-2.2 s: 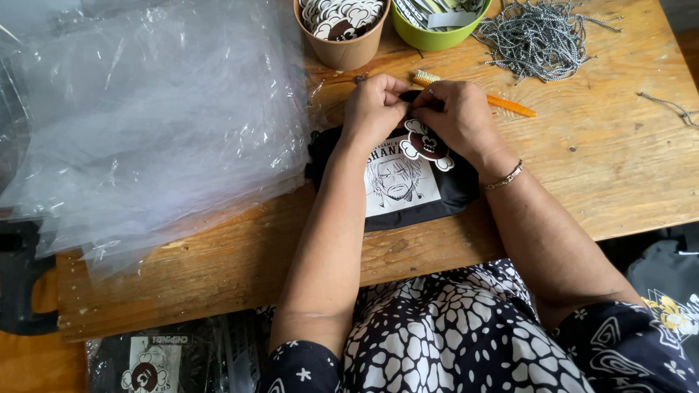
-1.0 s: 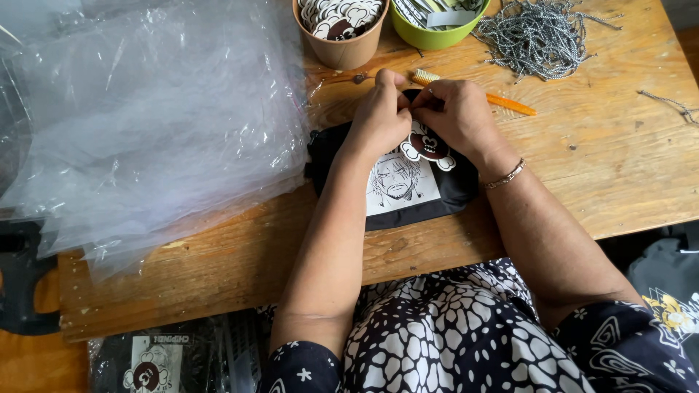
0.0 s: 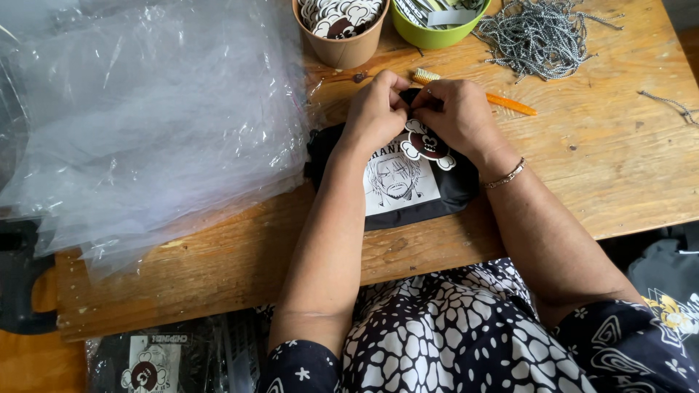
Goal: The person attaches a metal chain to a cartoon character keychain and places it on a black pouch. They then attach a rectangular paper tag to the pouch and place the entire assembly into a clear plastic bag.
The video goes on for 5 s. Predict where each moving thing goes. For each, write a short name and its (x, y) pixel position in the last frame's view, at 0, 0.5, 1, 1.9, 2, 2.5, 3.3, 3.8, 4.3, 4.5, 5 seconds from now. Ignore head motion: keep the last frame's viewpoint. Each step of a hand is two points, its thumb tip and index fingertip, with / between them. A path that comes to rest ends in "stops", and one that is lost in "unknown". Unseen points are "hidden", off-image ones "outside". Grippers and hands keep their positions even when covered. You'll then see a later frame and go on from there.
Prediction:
left hand: (398, 111)/(407, 89) (397, 110)/(400, 89) (408, 101)/(404, 80) (413, 103)/(416, 93) (411, 106)/(418, 93) (416, 103)/(422, 90) (428, 111)/(431, 102) (430, 104)/(430, 102) (422, 92)/(420, 89) (416, 91)/(418, 85) (396, 88)/(413, 61)
right hand: (420, 114)/(413, 108) (423, 112)/(414, 108) (421, 114)/(417, 108) (444, 96)/(431, 92) (442, 94)/(428, 91) (427, 111)/(426, 110) (425, 96)/(428, 88) (432, 91)/(435, 85) (426, 103)/(418, 95) (419, 102)/(415, 104) (418, 91)/(420, 104)

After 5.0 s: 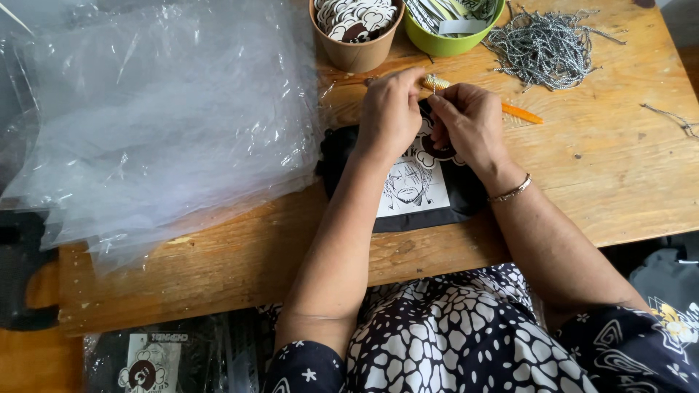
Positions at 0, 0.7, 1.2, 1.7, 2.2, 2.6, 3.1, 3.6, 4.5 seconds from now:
left hand: (407, 93)/(425, 68) (416, 99)/(437, 56) (429, 94)/(433, 92) (423, 97)/(441, 94) (421, 101)/(441, 97) (427, 95)/(441, 95) (425, 102)/(424, 73) (427, 95)/(436, 87) (444, 92)/(442, 93)
right hand: (430, 96)/(431, 109) (424, 113)/(419, 116) (431, 101)/(429, 111) (425, 121)/(429, 114) (436, 115)/(433, 109) (438, 105)/(441, 101) (432, 106)/(435, 107) stops

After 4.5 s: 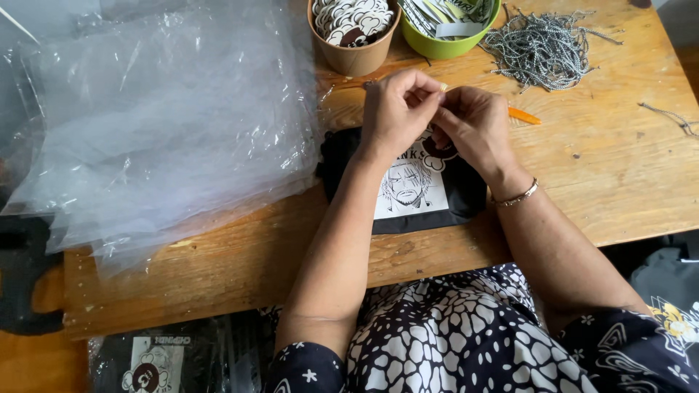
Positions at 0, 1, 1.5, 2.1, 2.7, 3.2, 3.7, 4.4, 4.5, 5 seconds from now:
left hand: (440, 94)/(438, 94) (442, 112)/(436, 110) (434, 117)/(437, 103) (434, 105)/(438, 112) (431, 103)/(437, 112) (430, 102)/(434, 112) (425, 99)/(428, 111) (428, 122)/(432, 119) (432, 122)/(432, 122) (430, 97)/(417, 79)
right hand: (428, 106)/(434, 110) (443, 104)/(442, 104) (445, 109)/(445, 102) (437, 103)/(438, 102) (436, 99)/(439, 103) (437, 102)/(440, 102) (436, 130)/(435, 125) (460, 93)/(468, 102) stops

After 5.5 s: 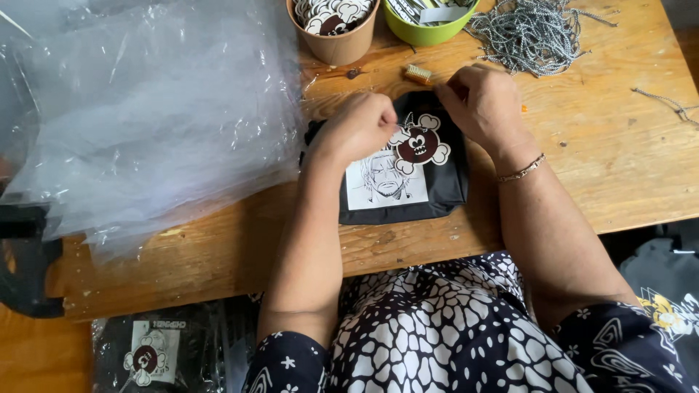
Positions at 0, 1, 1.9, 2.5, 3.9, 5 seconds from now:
black pouch with white cartoon print: (386, 165) (400, 159) (400, 158) (398, 158) (401, 168) (403, 173)
skull-and-crossbones cartoon tag with cord: (417, 144) (439, 134) (432, 133) hidden (427, 153) (423, 159)
left hand: (393, 126)/(387, 139) (429, 144)/(431, 115) (431, 174)/(421, 119) (422, 161)/(373, 118) (383, 139)/(384, 129) (394, 124)/(387, 123)
right hand: (438, 87)/(455, 96) (459, 86)/(465, 87) (458, 90)/(468, 93) (394, 122)/(405, 90) (400, 129)/(408, 108) (403, 114)/(410, 110)

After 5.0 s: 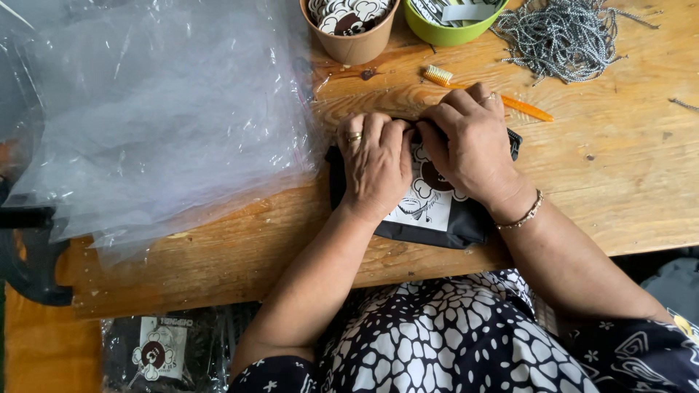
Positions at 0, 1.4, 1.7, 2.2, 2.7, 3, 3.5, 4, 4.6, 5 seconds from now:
black pouch with white cartoon print: (417, 186) (417, 185) (418, 184) (415, 175) (415, 171) (420, 165) (419, 160) stops
left hand: (409, 133)/(402, 131) (405, 148)/(404, 129) (424, 160)/(408, 121) (426, 155)/(411, 112) (440, 161)/(403, 120) (446, 154)/(430, 109) (435, 128)/(432, 100) (422, 10)/outside outside outside
right hand: (420, 124)/(427, 120) (419, 139)/(418, 121) (422, 127)/(429, 119) (433, 126)/(435, 125) (441, 140)/(445, 133) (456, 114)/(457, 108) (439, 86)/(441, 88) outside outside outside

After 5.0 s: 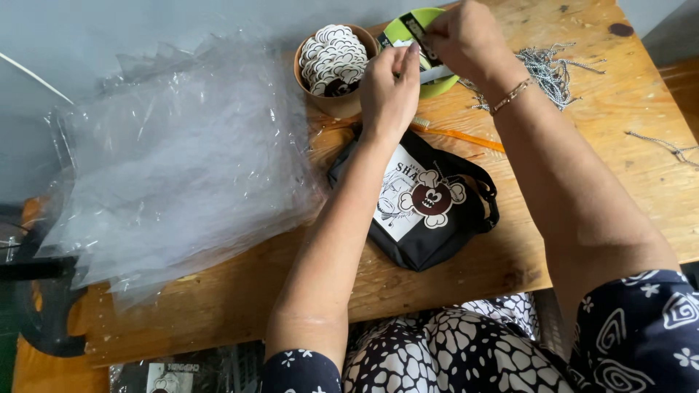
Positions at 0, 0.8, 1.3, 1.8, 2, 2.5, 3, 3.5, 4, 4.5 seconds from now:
black rectangular paper tag with white lettering: (421, 38) (397, 123) (395, 144) (391, 148) (391, 149) (393, 179) (395, 169) (396, 190) (382, 205) (380, 199)
left hand: (414, 45)/(412, 55) (383, 100)/(387, 110) (368, 137)/(367, 143) (361, 140)/(361, 148) (360, 141)/(361, 144) (391, 161)/(390, 160) (391, 159)/(383, 153) (343, 170)/(322, 167) (342, 186)/(328, 167) (345, 173)/(329, 149)
right hand: (427, 40)/(450, 48) (405, 139)/(410, 147) (425, 157)/(424, 154) (423, 164)/(417, 152) (426, 164)/(419, 152) (419, 156)/(407, 153) (392, 172)/(388, 154) (398, 191)/(398, 185) (377, 198)/(373, 185) (373, 194)/(374, 173)

